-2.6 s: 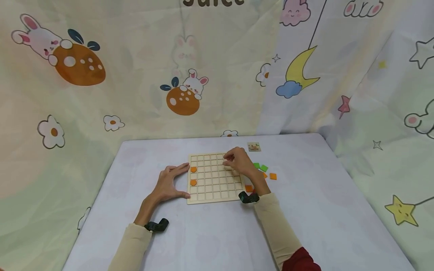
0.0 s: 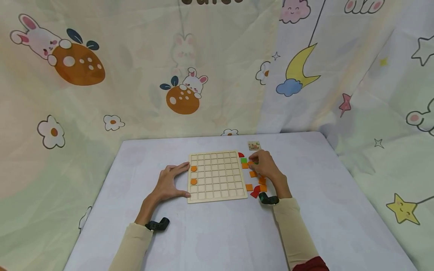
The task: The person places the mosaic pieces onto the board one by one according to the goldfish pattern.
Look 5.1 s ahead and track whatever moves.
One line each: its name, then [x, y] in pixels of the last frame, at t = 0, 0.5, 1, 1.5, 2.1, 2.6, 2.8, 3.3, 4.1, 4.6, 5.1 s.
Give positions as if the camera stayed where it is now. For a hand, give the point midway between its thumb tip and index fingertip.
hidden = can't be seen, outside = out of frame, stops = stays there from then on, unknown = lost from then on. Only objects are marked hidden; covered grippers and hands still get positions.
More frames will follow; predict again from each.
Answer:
orange round mosaic piece: [251, 164] [251, 163] [251, 163] [249, 163] [248, 164] [246, 164] [245, 165] [242, 166] [236, 169] [232, 171] [228, 174]
right hand: [250, 163] [250, 164] [250, 164] [249, 163] [248, 164] [246, 165] [245, 166] [243, 168] [237, 170] [232, 172] [228, 175]

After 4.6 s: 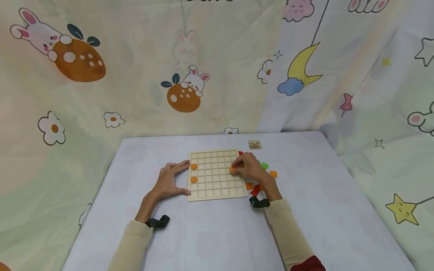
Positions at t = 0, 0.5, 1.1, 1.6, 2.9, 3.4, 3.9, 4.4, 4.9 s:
orange round mosaic piece: [233, 170] [229, 173] [225, 175] [221, 177] [213, 182] [209, 184] [206, 185] stops
right hand: [233, 171] [229, 174] [225, 176] [221, 179] [212, 184] [209, 185] [206, 187] stops

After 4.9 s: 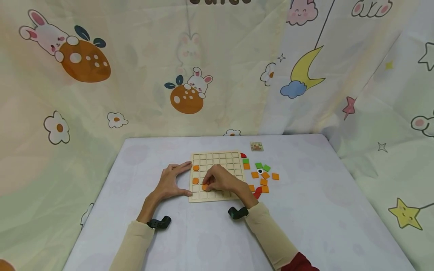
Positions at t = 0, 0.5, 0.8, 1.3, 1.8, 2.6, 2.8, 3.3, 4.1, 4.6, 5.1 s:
right hand: [205, 189] [205, 188] [204, 188] [203, 189] [211, 186] [221, 182] [224, 182] [232, 181] [241, 178] [246, 178] [250, 178]

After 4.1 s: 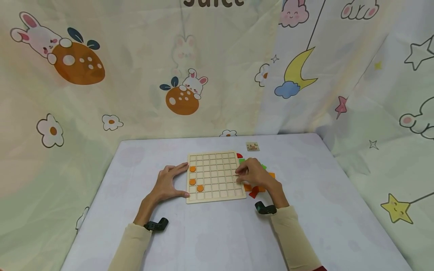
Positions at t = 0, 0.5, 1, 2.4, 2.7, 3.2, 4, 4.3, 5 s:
red quarter-circle mosaic piece: [256, 190] [256, 190] [256, 190] [256, 190] [256, 190] [255, 190] [255, 185] [250, 184] [235, 183]
right hand: [237, 178] [242, 177] [246, 177] [253, 175] [255, 177] [259, 190] [257, 187] [253, 186] [237, 185]

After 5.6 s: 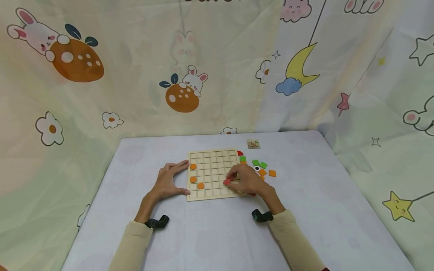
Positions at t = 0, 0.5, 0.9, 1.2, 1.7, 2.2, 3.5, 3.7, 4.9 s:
red quarter-circle mosaic piece: [227, 182] [222, 182] [220, 182] [218, 182] [215, 181] [213, 180] [209, 184] stops
right hand: [229, 184] [224, 184] [221, 184] [219, 184] [217, 184] [214, 184] [211, 185] stops

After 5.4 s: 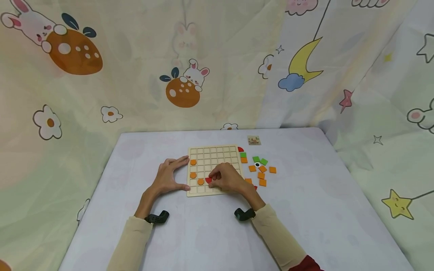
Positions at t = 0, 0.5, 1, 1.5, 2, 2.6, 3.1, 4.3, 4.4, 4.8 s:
right hand: [210, 183] [211, 183] [222, 178] [236, 173] [248, 169] [257, 166] [259, 166] [258, 164] [258, 164] [254, 164]

